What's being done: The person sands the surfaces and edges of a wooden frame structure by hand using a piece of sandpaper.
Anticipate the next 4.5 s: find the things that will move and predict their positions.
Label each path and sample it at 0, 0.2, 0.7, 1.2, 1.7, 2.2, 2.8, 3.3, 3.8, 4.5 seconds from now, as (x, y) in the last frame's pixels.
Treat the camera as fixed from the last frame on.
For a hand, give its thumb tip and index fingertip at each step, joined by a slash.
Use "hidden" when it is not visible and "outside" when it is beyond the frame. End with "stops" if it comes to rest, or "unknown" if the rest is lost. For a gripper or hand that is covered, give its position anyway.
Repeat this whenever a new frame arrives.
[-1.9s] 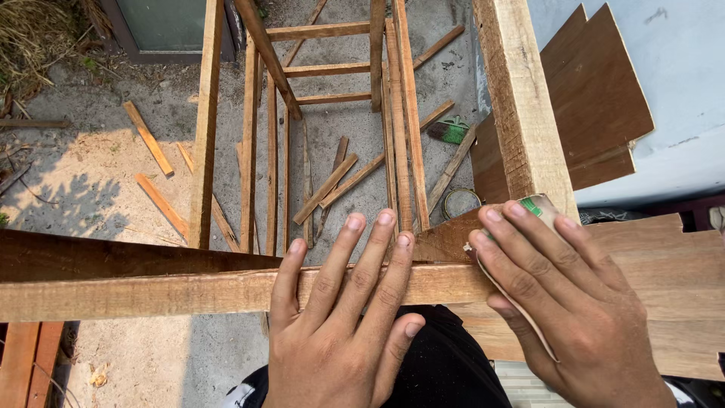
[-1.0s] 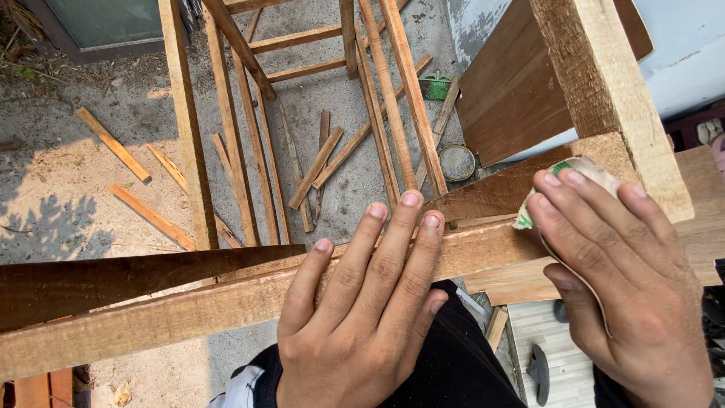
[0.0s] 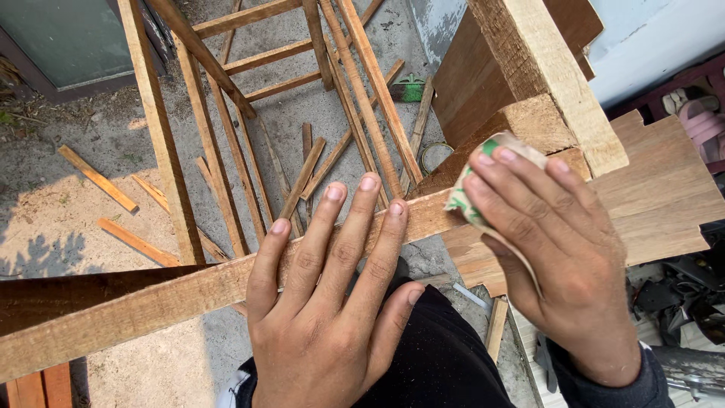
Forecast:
folded sandpaper with green-printed backing: (498, 190) (474, 203) (481, 220) (530, 212) (508, 224) (511, 231) (553, 205) (466, 212) (433, 236) (367, 212)
left hand: (423, 289)/(397, 214) (425, 299)/(389, 217) (411, 278)/(380, 219) (420, 278)/(413, 239) (419, 286)/(400, 228) (424, 308)/(392, 243) (432, 310)/(377, 230) (424, 301)/(378, 223) (393, 329)/(341, 228) (364, 270)/(296, 186)
right hand: (480, 228)/(470, 175) (445, 254)/(434, 206) (469, 272)/(443, 231) (527, 259)/(489, 224) (455, 271)/(443, 229) (488, 281)/(478, 234) (511, 247)/(502, 193) (425, 277)/(417, 216) (400, 286)/(395, 185) (342, 284)/(330, 183)

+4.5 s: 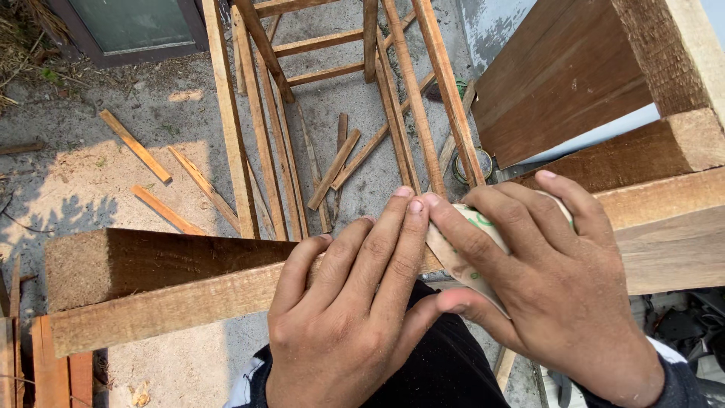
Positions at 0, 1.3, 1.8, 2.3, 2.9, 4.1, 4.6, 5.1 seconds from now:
folded sandpaper with green-printed backing: (476, 240) (495, 243) (524, 222) (537, 229) (466, 229) (527, 225) (547, 226) (518, 219)
left hand: (464, 295)/(418, 207) (439, 270)/(425, 200) (459, 292)/(428, 202) (458, 277)/(429, 205) (462, 266)/(433, 204) (455, 316)/(415, 227) (455, 329)/(405, 228) (462, 334)/(411, 221)
right hand: (441, 305)/(442, 209) (460, 286)/(463, 203) (483, 251)/(519, 158) (489, 248)/(514, 173) (452, 267)/(465, 190) (483, 279)/(478, 216) (495, 262)/(495, 200) (482, 272)/(490, 192)

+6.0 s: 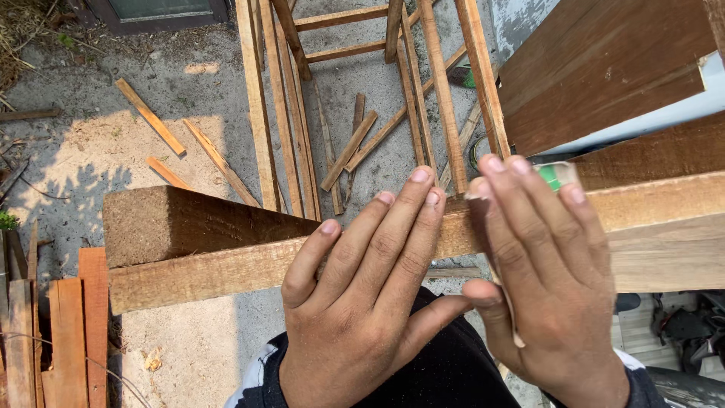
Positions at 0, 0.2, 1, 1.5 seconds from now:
folded sandpaper with green-printed backing: (521, 215) (584, 206) (626, 212) (593, 223)
left hand: (486, 301)/(436, 201) (480, 301)/(442, 209) (484, 302)/(447, 214) (486, 303)/(448, 212)
right hand: (477, 276)/(486, 194) (540, 235)/(545, 166) (575, 235)/(583, 197) (571, 224)/(560, 215)

